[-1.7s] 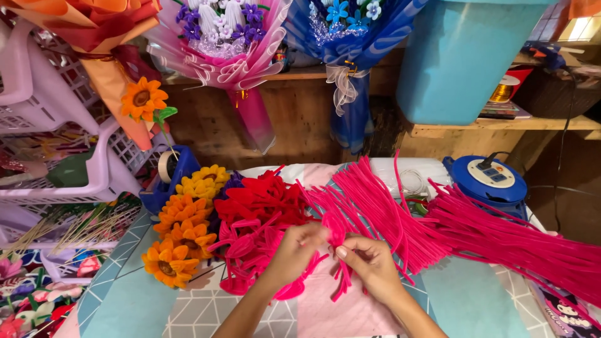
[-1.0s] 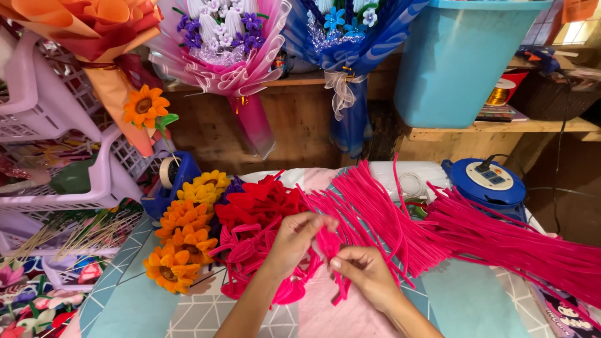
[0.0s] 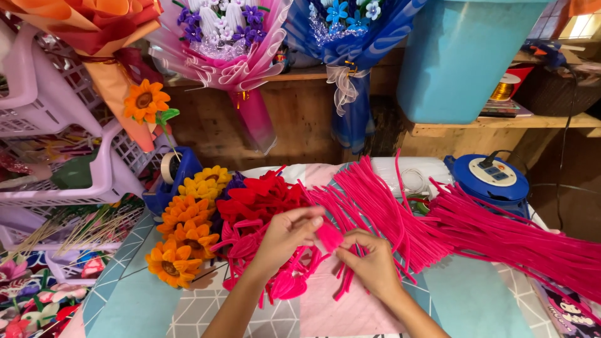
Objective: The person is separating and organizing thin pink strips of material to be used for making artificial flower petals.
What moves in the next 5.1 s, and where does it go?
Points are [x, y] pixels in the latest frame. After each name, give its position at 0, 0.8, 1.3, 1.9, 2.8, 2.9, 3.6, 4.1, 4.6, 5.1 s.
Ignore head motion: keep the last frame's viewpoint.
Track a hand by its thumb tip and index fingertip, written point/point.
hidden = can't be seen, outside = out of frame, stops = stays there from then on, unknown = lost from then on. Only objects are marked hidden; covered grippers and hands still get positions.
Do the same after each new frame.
pink pipe cleaner: hidden hidden hidden hidden [302, 179] [318, 179] [327, 186] [340, 183] [339, 226] [336, 233]
left hand: [320, 222]/[323, 208] [296, 202]/[297, 189] [337, 201]/[340, 193] [333, 205]/[337, 198] [244, 180]/[248, 172] [260, 182]/[265, 174] [269, 184]/[273, 178] [288, 187]/[292, 181] [330, 202]/[331, 197] [335, 204]/[332, 199]
right hand: [335, 251]/[336, 250] [347, 214]/[345, 213] [359, 214]/[357, 215] [371, 207]/[370, 209] [379, 184]/[377, 182] [391, 178]/[387, 178] [379, 180]/[377, 174] [391, 179]/[390, 181] [344, 204]/[342, 194] [336, 215]/[332, 207]

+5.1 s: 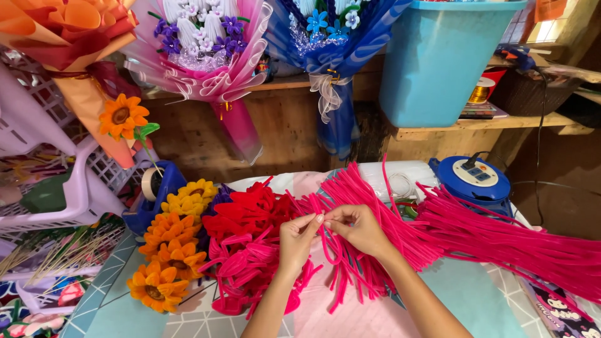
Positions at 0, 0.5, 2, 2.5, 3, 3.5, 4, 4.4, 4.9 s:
pink pipe cleaner: [327, 244] [292, 213] [316, 237] [311, 242] [316, 223] stops
left hand: [324, 215]/[321, 209] [277, 201]/[281, 196] [318, 218]/[317, 215] [303, 213]/[302, 201] [305, 211]/[311, 199] [318, 216]/[314, 200] [302, 208]/[295, 195] [312, 211]/[306, 198] [308, 210]/[302, 198]
right hand: [325, 225]/[321, 217] [309, 238]/[314, 219] [321, 248]/[312, 241] [317, 257]/[309, 245] [316, 246]/[318, 246] [317, 244]/[321, 249] [328, 223]/[318, 225] [324, 236]/[319, 229] [322, 243]/[319, 236]

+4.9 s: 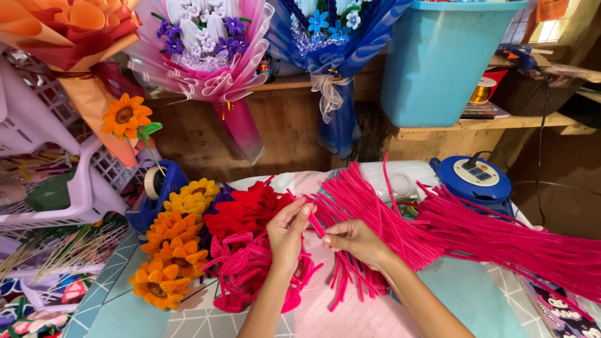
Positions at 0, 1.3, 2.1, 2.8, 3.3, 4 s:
pink pipe cleaner: [316, 223] [315, 223] [303, 219] [286, 215] [252, 215] [290, 218]
pink pipe cleaner: hidden hidden hidden [313, 208] [288, 208] [337, 245]
left hand: [309, 208]/[303, 196] [307, 207]/[301, 197] [316, 216]/[319, 212] [298, 205]/[303, 195] [254, 199]/[255, 186] [306, 212]/[309, 202]
right hand: [322, 241]/[320, 235] [321, 239]/[320, 237] [361, 211]/[358, 212] [326, 223]/[322, 210] [327, 226]/[324, 220] [357, 197]/[358, 190]

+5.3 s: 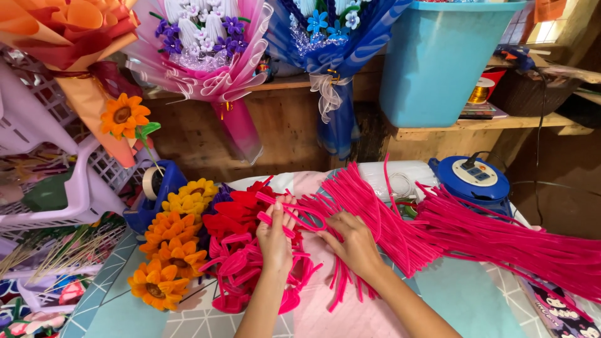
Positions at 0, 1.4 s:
pink pipe cleaner: [273, 223] [290, 220]
pink pipe cleaner: [299, 215] [319, 220]
left hand: [278, 203]/[281, 195] [313, 214]/[315, 214]
right hand: [320, 233]/[323, 223] [335, 217]/[334, 216]

